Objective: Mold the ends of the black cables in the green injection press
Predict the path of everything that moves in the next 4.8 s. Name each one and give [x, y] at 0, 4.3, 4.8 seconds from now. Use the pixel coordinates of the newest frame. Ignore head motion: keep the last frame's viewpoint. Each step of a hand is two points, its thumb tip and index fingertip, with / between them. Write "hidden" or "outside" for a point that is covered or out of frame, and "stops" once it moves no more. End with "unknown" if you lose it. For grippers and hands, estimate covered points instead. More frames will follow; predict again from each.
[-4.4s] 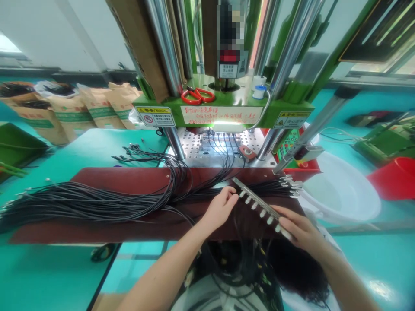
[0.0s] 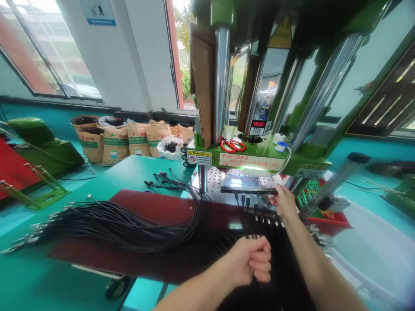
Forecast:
small bunch of black cables: [271, 233] hidden [248, 203]

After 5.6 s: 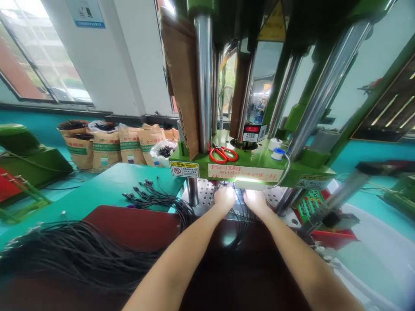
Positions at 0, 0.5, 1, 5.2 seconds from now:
small bunch of black cables: [242, 216] [243, 218] [243, 223] [247, 232]
right hand: [246, 192]/[245, 190] [246, 189]/[244, 190] [240, 188]/[238, 191] outside/[335, 305]

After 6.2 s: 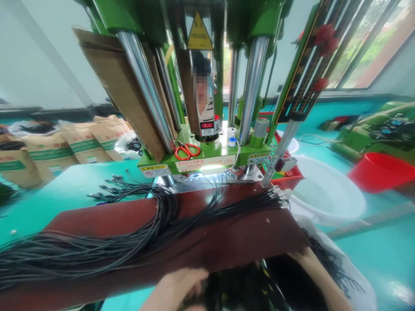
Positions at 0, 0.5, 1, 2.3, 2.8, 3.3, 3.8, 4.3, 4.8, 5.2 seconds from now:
small bunch of black cables: hidden [249, 201] [253, 195] [278, 198] [278, 198] [280, 204] [291, 219] [275, 237] [265, 242] [236, 228]
left hand: [215, 285]/[214, 257] [240, 206]/[239, 202] [246, 202]/[239, 205] [274, 202]/[269, 209] [274, 199]/[270, 204] [273, 198]/[268, 208] [295, 219]/[289, 227] [285, 238]/[283, 251] [271, 216]/[272, 227] [245, 212]/[242, 220]
right hand: [287, 243]/[286, 232] [304, 243]/[300, 227] [287, 221]/[279, 209] [293, 199]/[291, 197] [286, 195]/[287, 200] [306, 194]/[302, 191] [299, 201]/[289, 199] [278, 204]/[261, 196] [253, 211]/[239, 205] [248, 184]/[241, 183]

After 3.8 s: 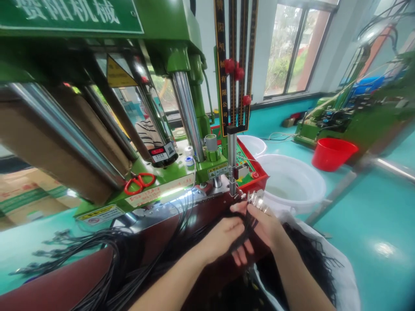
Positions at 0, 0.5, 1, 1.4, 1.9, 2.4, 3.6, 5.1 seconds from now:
metal connector fixture bar: hidden hidden hidden [204, 196] [212, 217] [218, 214] [218, 214] [213, 222]
small bunch of black cables: [245, 226] [238, 249] [230, 258] [201, 252] [208, 254] [217, 255] hidden [211, 269]
left hand: [247, 225]/[248, 234] [245, 247]/[248, 261] [231, 228]/[237, 238] [206, 231]/[208, 240] [217, 235]/[217, 244] [229, 240]/[226, 247] unknown
right hand: [249, 206]/[241, 207] [230, 215]/[217, 210] [211, 229]/[198, 227] [216, 198]/[210, 198] [226, 235]/[226, 235] [230, 229]/[226, 224] [229, 229]/[228, 222] [225, 240]/[223, 228]

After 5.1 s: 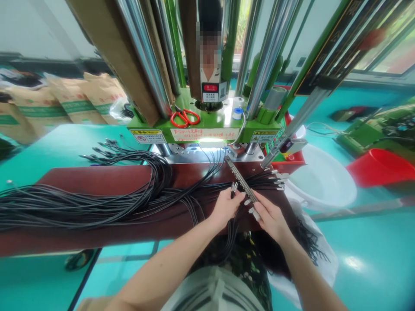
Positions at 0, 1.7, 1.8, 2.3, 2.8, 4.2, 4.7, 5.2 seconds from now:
metal connector fixture bar: [243, 183] [241, 184] [240, 184] [237, 188] [238, 189] [233, 171] [233, 166] [233, 166]
small bunch of black cables: [233, 218] [231, 220] [230, 219] [228, 223] [228, 221] [231, 194] [233, 191] [233, 191]
left hand: [245, 190]/[238, 197] [228, 180]/[225, 189] [231, 181]/[228, 190] [230, 182]/[229, 192] [227, 181]/[224, 198] [212, 197]/[214, 195] [213, 192]/[214, 196] [250, 184]/[248, 178]
right hand: [254, 202]/[250, 192] [255, 201]/[250, 194] [255, 202]/[249, 194] [252, 206]/[246, 194] [255, 204]/[247, 196] [252, 173]/[247, 174] [257, 168]/[252, 171] [274, 183]/[270, 184]

